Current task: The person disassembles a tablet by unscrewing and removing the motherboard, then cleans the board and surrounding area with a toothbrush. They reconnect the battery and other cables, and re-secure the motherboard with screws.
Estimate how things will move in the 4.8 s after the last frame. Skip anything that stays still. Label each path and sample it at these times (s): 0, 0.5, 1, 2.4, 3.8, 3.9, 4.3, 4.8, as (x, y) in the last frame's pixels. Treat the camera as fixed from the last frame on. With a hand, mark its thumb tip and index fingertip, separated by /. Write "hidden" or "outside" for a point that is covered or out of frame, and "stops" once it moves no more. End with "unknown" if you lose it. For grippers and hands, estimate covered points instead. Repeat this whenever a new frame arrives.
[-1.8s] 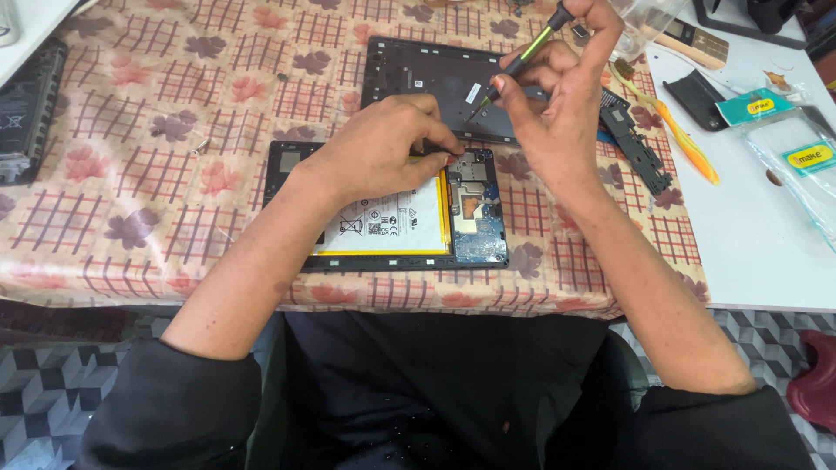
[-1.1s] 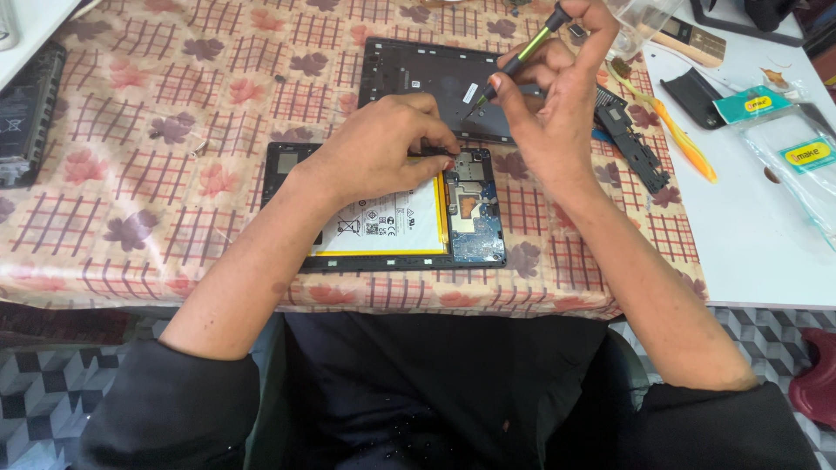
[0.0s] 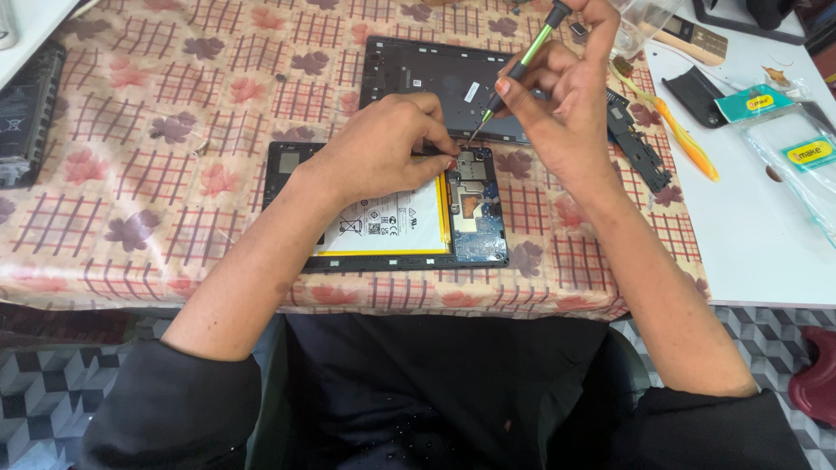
green and black precision screwdriver: (519, 70) (519, 72) (525, 69) (499, 84) stops
right hand: (504, 84)/(566, 18) (499, 81)/(565, 16) (511, 81)/(580, 8) (492, 95)/(539, 29) (474, 97)/(540, 33) (479, 94)/(534, 33) (483, 101)/(552, 29) (476, 94)/(531, 22)

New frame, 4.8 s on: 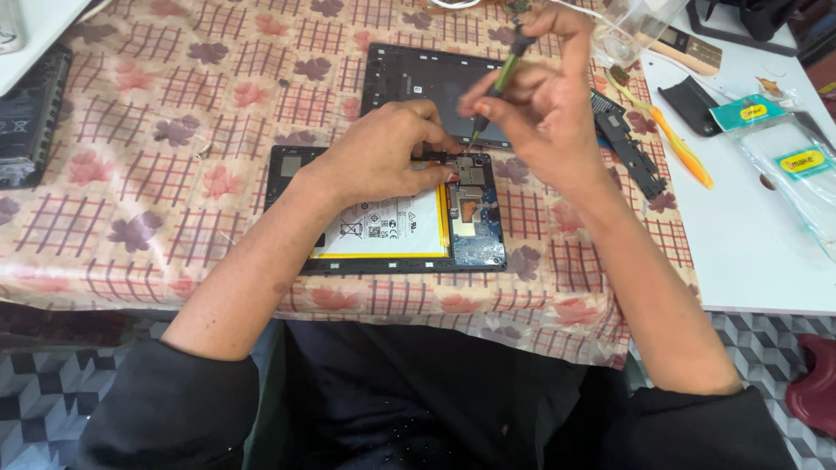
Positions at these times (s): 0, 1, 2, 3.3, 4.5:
green and black precision screwdriver: (498, 89) (505, 93) (555, 60) (529, 77) (504, 113)
left hand: (451, 180)/(455, 152) (454, 182)/(457, 155) (456, 179)/(468, 158) (447, 162)/(454, 151) (442, 165)/(449, 155)
right hand: (477, 100)/(531, 29) (489, 106)/(543, 40) (539, 74)/outside (512, 90)/(583, 18) (469, 128)/(534, 58)

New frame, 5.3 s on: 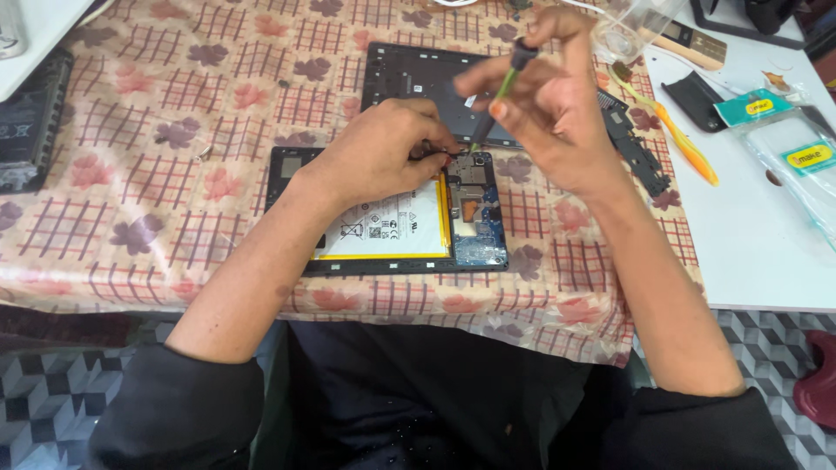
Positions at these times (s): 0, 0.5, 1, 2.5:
green and black precision screwdriver: (499, 99) (501, 96) (516, 101) (501, 86)
right hand: (490, 101)/(543, 47) (497, 92)/(543, 44) (492, 93)/(557, 37) (489, 106)/(551, 20)

